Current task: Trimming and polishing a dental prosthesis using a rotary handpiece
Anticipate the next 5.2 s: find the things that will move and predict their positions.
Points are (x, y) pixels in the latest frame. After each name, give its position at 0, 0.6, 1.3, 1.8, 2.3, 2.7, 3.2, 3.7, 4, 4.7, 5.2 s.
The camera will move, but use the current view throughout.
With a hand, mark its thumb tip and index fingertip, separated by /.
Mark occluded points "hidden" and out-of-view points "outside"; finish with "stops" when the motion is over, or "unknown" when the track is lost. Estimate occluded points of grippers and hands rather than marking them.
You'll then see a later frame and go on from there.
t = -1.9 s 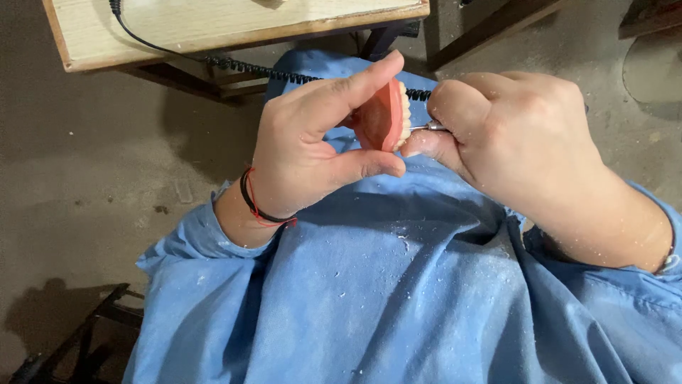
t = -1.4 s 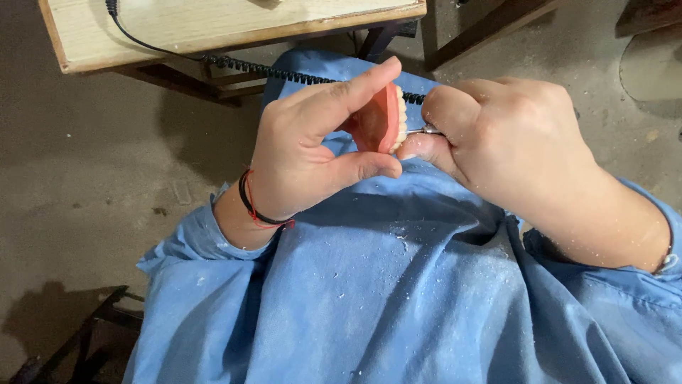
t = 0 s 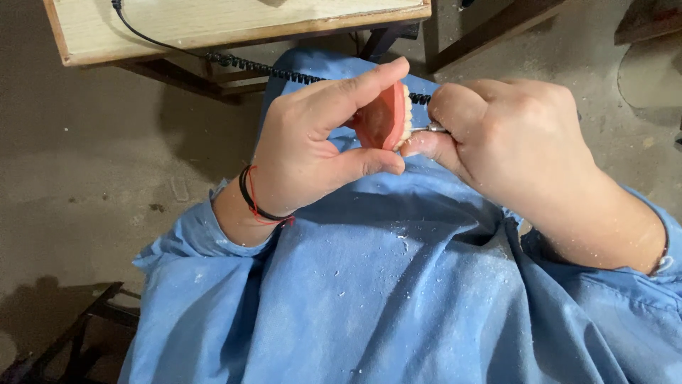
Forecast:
left hand: (408, 165)/(402, 67) (412, 161)/(408, 68) (413, 162)/(408, 67) (409, 165)/(407, 65) (409, 173)/(404, 68) (411, 170)/(412, 73) (413, 163)/(407, 72) (415, 164)/(409, 77) stops

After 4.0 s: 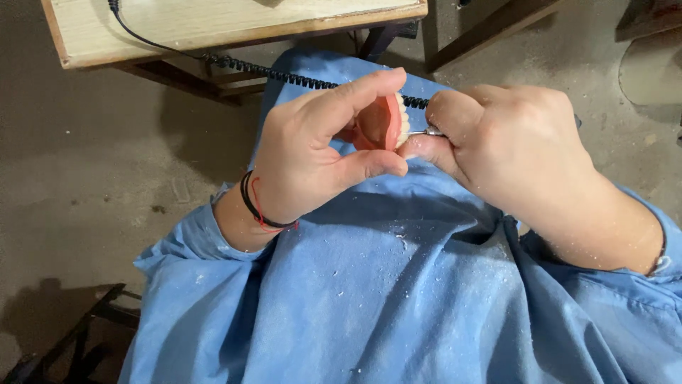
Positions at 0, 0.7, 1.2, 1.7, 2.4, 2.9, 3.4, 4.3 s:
right hand: (406, 145)/(461, 135) (406, 144)/(465, 133) (405, 145)/(467, 133) (403, 144)/(472, 131) (406, 141)/(470, 129) (407, 143)/(466, 134) (407, 145)/(464, 132) (413, 147)/(478, 134)

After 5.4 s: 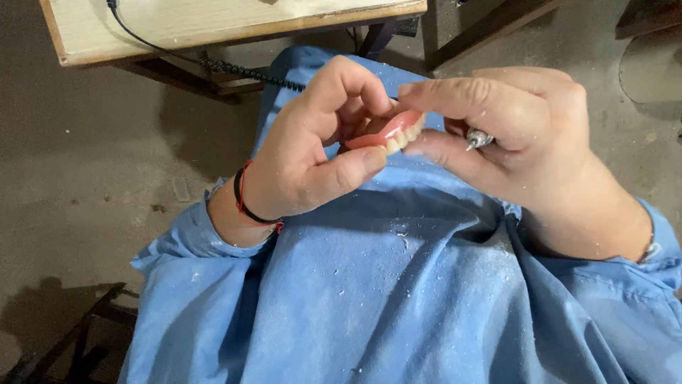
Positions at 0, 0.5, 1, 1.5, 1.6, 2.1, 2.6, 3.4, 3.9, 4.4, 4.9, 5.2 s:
pink denture with white teeth: (388, 131) (381, 134) (384, 146) (388, 148) (387, 150) stops
rotary handpiece with coiled black cord: (480, 138) (466, 132) (446, 135) (439, 141) (438, 143) (439, 145) (438, 146) (433, 150) (438, 151) (446, 144) (438, 147) (439, 149)
left hand: (385, 153)/(390, 116) (384, 142)/(395, 122) (392, 142)/(391, 133) (397, 145)/(393, 135) (397, 144)/(393, 135) (394, 150)/(394, 138) (393, 147)/(395, 142) (395, 145)/(393, 145) (385, 147)/(400, 147) (391, 144)/(395, 153) (392, 144)/(390, 149) (390, 141)/(390, 150)
right hand: (406, 148)/(413, 90) (422, 163)/(436, 115) (412, 161)/(469, 116) (406, 166)/(468, 127) (407, 166)/(464, 125) (413, 167)/(462, 130) (410, 170)/(463, 131) (409, 171)/(464, 135) (415, 171)/(461, 136) (410, 180)/(488, 132) (408, 179)/(488, 138) (409, 176)/(486, 138)

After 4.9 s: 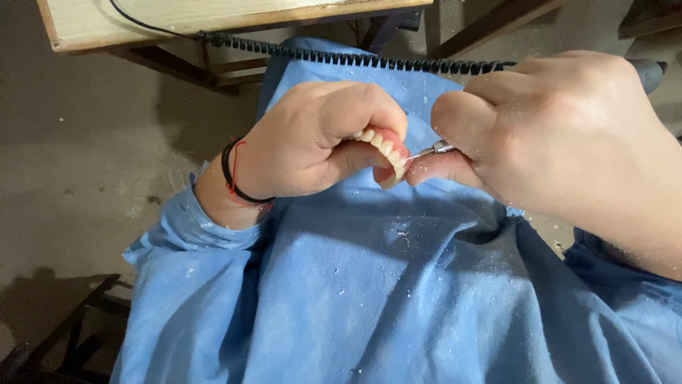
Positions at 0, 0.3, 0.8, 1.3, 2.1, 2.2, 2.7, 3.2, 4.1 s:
pink denture with white teeth: (387, 153) (387, 153) (387, 154) (388, 156) (386, 157) (386, 157) (386, 155) (393, 139) (413, 144)
rotary handpiece with coiled black cord: (442, 146) (443, 148) (444, 147) (443, 151) (439, 152) (440, 152) (440, 150) (500, 137) (512, 111)
left hand: (396, 143)/(394, 149) (394, 140)/(393, 150) (395, 143)/(393, 148) (398, 145)/(393, 155) (395, 146)/(391, 151) (396, 145)/(393, 152) (399, 144)/(392, 152) (395, 150)/(398, 125) (418, 134)/(417, 131)
right hand: (410, 178)/(493, 139) (411, 176)/(491, 138) (411, 176)/(495, 142) (412, 176)/(487, 141) (412, 177)/(489, 144) (411, 182)/(490, 145) (408, 176)/(492, 143) (409, 140)/(420, 108) (454, 88)/(455, 114)

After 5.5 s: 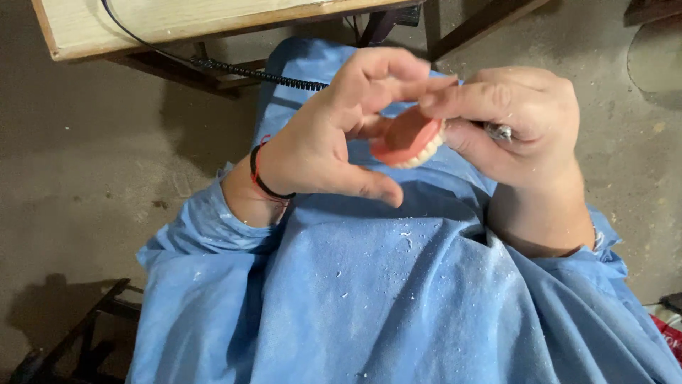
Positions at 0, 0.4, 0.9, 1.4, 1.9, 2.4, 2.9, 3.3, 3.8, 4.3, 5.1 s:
pink denture with white teeth: (409, 138) (405, 127) (390, 123) (386, 126) (386, 128) (388, 126) (392, 128) (391, 130) (391, 131) (393, 132) (386, 135)
rotary handpiece with coiled black cord: (498, 131) (494, 112) (455, 127) (448, 129) (446, 133) (449, 130) (455, 133) (451, 134) (455, 136) (457, 136) (451, 138)
left hand: (405, 195)/(416, 76) (429, 186)/(425, 86) (422, 170)/(403, 66) (410, 166)/(396, 73) (417, 173)/(401, 80) (416, 171)/(402, 78) (420, 174)/(401, 78) (420, 183)/(403, 83) (422, 182)/(405, 86) (423, 184)/(405, 83) (418, 193)/(399, 92)
right hand: (434, 125)/(429, 106) (436, 124)/(442, 75) (421, 152)/(487, 126) (416, 149)/(482, 128) (415, 153)/(480, 130) (421, 151)/(481, 128) (423, 153)/(483, 127) (420, 157)/(479, 132) (421, 162)/(479, 132) (419, 163)/(480, 132) (414, 164)/(481, 134)

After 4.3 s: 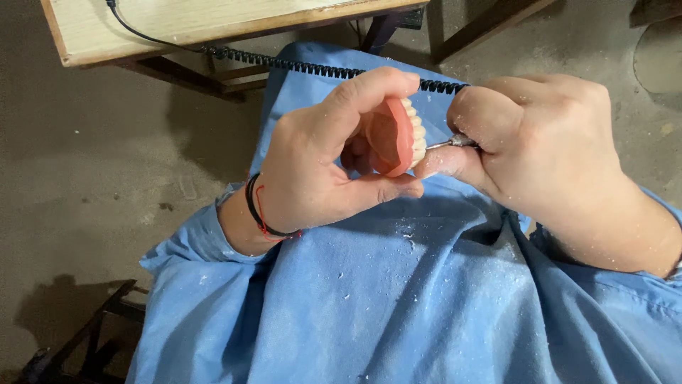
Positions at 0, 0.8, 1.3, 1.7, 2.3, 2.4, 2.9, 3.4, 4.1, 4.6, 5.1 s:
pink denture with white teeth: (396, 137) (389, 140) (382, 139) (384, 139) (385, 142) (385, 142) (387, 142) (391, 145) (393, 148) (396, 153) (397, 155)
rotary handpiece with coiled black cord: (460, 140) (455, 142) (445, 140) (446, 140) (445, 148) (444, 145) (450, 145) (451, 148) (453, 155) stops
left hand: (427, 189)/(408, 88) (421, 197)/(402, 98) (422, 183)/(403, 95) (421, 187)/(398, 90) (421, 193)/(403, 98) (422, 192)/(403, 97) (423, 191)/(401, 96) (424, 201)/(405, 99) (425, 205)/(410, 102) (424, 209)/(412, 107) (425, 213)/(415, 112)
right hand: (423, 167)/(484, 136) (417, 168)/(485, 138) (415, 160)/(484, 137) (415, 158)/(480, 137) (416, 169)/(480, 146) (416, 166)/(478, 144) (420, 168)/(476, 140) (419, 170)/(473, 143) (420, 174)/(476, 146) (421, 182)/(463, 147) (423, 184)/(468, 148)

